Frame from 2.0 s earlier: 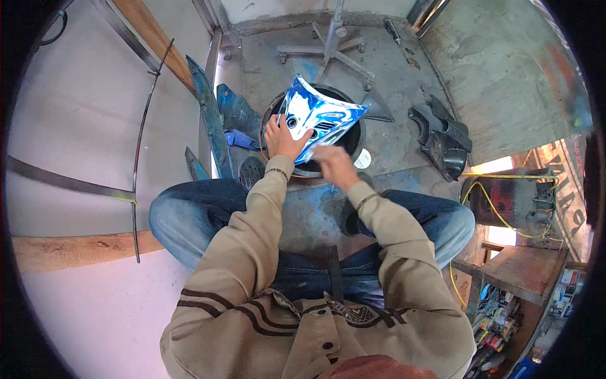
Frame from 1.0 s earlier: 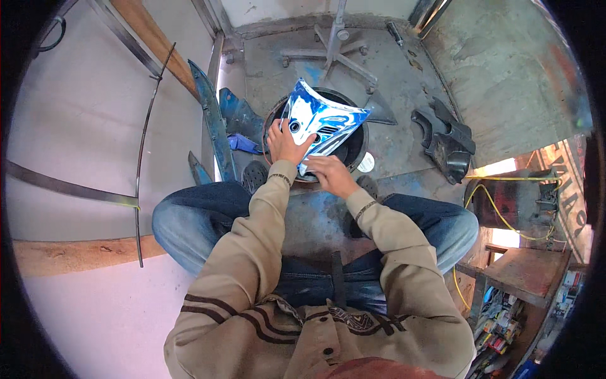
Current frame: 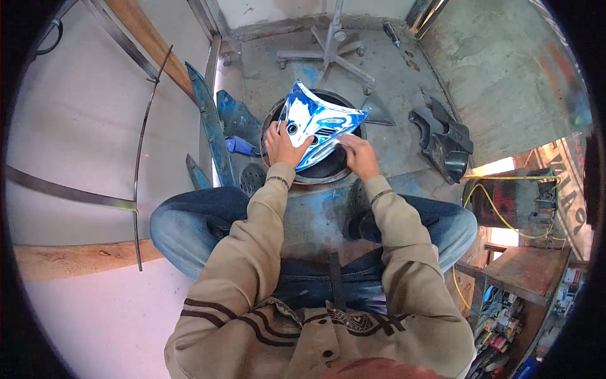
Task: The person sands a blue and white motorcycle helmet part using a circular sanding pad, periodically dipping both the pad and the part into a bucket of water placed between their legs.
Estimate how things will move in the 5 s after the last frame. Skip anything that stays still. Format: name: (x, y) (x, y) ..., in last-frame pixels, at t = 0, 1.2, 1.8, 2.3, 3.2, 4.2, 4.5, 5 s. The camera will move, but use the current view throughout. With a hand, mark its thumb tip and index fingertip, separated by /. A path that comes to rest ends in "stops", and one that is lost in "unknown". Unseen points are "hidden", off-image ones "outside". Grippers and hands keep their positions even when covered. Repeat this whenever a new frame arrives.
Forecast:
round red and white sanding pad: (339, 142) (318, 157) (335, 145) (330, 150) (317, 159) (319, 159) (330, 151) (335, 145)
right hand: (346, 146)/(339, 140) (324, 162)/(318, 156) (337, 154)/(330, 149) (332, 158)/(324, 152) (322, 166)/(317, 158) (329, 161)/(321, 155) (342, 153)/(334, 146) (343, 152)/(334, 146)

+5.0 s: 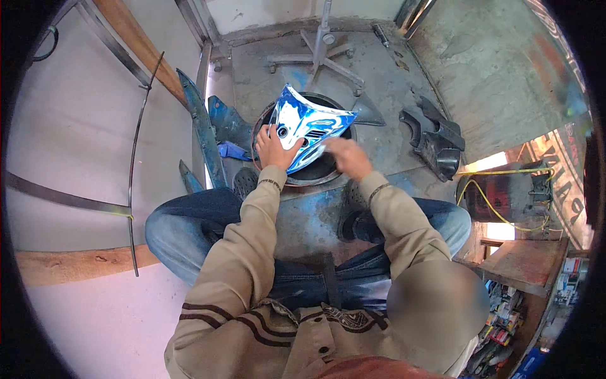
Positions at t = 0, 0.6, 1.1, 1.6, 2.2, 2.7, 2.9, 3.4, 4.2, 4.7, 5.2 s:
blue and white plastic motorcycle part: (307, 127) (304, 126) (305, 126) (305, 126) (302, 134) (302, 134) (302, 134) (307, 134) (320, 137) (315, 90) (316, 102)
round red and white sanding pad: (325, 146) (328, 143) (331, 144) (331, 144) (316, 108) (299, 61) (298, 86) (262, 91) (263, 107) (253, 106) (252, 109)
left hand: (301, 141)/(274, 125) (299, 141)/(272, 125) (300, 142)/(274, 126) (301, 141)/(273, 126) (287, 106)/(279, 104) (304, 62)/(304, 51) (300, 91)/(300, 75) (260, 96)/(259, 83) (261, 107)/(261, 95) (251, 106)/(251, 95) (250, 106)/(250, 95)
right hand: (333, 153)/(324, 147) (332, 146)/(326, 141) (333, 146)/(328, 141) (332, 146)/(328, 141) (317, 104)/(314, 100) (312, 54)/(314, 56) (317, 97)/(327, 90) (329, 126)/(336, 127) (335, 135)/(336, 137) (335, 88)/(336, 92) (347, 98)/(344, 105)

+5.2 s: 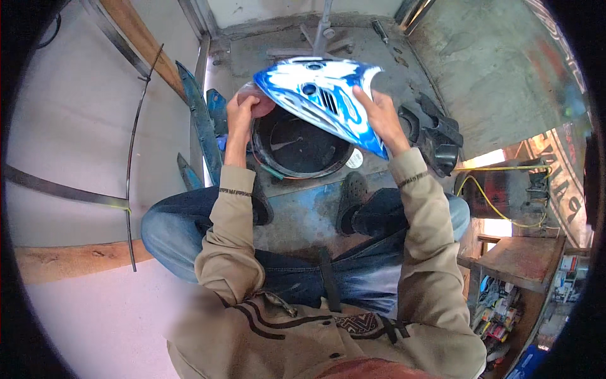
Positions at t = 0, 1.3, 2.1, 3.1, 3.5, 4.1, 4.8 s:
blue and white plastic motorcycle part: (324, 93) (313, 113) stops
round red and white sanding pad: (257, 99) (280, 121) (289, 128) (303, 146) (288, 140) (300, 145) (308, 152)
left hand: (255, 96)/(255, 85) (281, 124)/(287, 116) (295, 137)/(296, 129) (295, 155)/(307, 141) (282, 145)/(294, 137) (294, 155)/(307, 144) (300, 161)/(312, 151)
right hand: (354, 91)/(350, 98) (324, 120)/(330, 118) (323, 120)/(331, 117) (321, 123)/(329, 125) stops

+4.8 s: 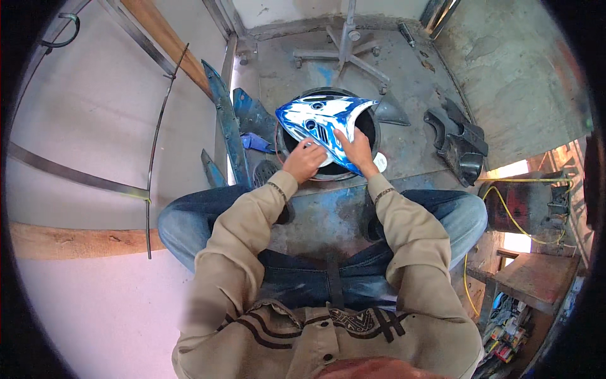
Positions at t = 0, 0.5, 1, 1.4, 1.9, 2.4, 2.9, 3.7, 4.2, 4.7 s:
round red and white sanding pad: (322, 157) (324, 161) (301, 140) (324, 157) (301, 137) (305, 141) (329, 160) (288, 133) (300, 140) (321, 158)
left hand: (315, 166)/(326, 157) (318, 167)/(326, 158) (302, 145)/(305, 138) (317, 163)/(325, 153) (301, 144)/(303, 138) (309, 148)/(312, 142) (320, 166)/(330, 157) (288, 138)/(294, 129) (300, 147)/(306, 139) (312, 167)/(329, 155)

